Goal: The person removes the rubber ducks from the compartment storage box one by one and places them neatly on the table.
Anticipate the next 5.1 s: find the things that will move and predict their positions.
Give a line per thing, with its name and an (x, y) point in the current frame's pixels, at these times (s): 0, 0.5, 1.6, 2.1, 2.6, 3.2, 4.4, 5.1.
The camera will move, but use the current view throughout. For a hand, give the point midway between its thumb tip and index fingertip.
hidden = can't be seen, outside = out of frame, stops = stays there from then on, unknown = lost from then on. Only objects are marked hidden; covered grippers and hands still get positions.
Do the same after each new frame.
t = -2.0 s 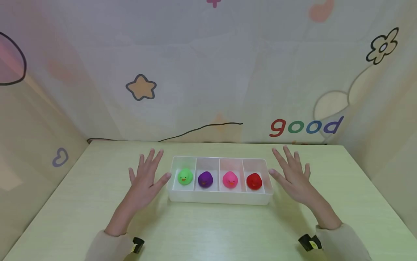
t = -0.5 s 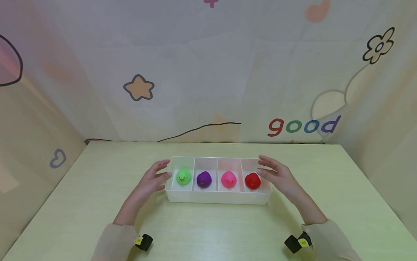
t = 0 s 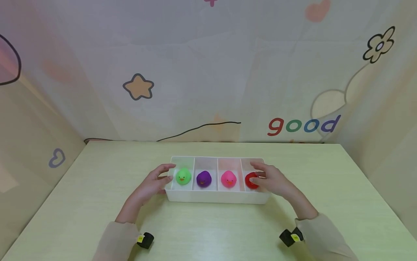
red rubber duck: (251, 181) (250, 180) (264, 152) (272, 148) (270, 155) stops
right hand: (249, 169) (247, 180) (263, 149) (271, 145) (270, 150) (268, 151) (248, 161) (229, 172)

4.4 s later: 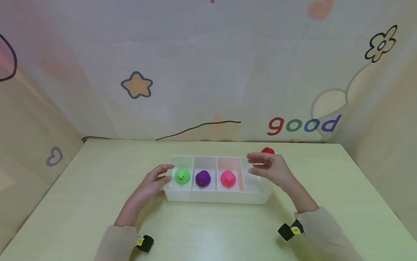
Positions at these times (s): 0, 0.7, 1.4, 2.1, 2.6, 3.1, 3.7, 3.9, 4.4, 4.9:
pink rubber duck: (228, 178) (228, 178) (226, 179) (229, 174) (245, 157) (272, 148) (285, 148) (285, 151) (283, 155) (282, 154)
right hand: (248, 161) (229, 172) (226, 177) (227, 175) (246, 157) (270, 146) (282, 144) (283, 147) (282, 150) (281, 150)

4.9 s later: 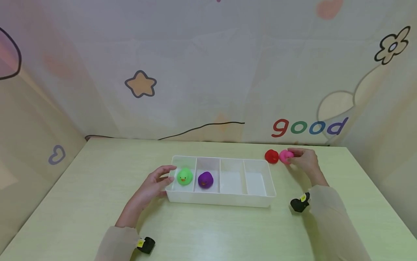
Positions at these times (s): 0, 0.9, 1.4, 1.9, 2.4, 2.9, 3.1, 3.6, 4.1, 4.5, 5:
purple rubber duck: (205, 180) (205, 180) (205, 180) (205, 180) (205, 180) (203, 180) (202, 180) (201, 177) (212, 167) (229, 165) (257, 161)
right hand: (285, 152) (279, 150) (255, 157) (223, 166) (205, 170) (206, 176) (210, 178) (207, 177) (214, 166) (230, 163) (258, 157)

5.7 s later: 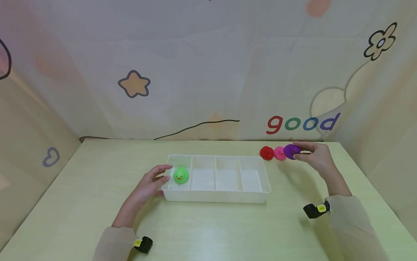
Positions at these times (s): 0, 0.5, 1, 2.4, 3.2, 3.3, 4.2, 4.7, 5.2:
right hand: (290, 147) (295, 150) (294, 151) (254, 154) (195, 164) (191, 165) (183, 172) (182, 174) (184, 169)

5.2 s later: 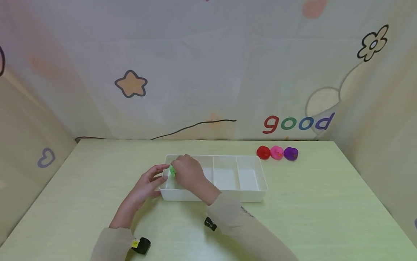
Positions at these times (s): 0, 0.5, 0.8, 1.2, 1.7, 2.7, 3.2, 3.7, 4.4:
green rubber duck: (173, 171) (188, 160) (204, 160) (232, 159) (275, 150) (310, 155) (307, 157) stops
right hand: (182, 169) (192, 159) (207, 159) (234, 156) (275, 148) (306, 151) (305, 153) (304, 152) (308, 152)

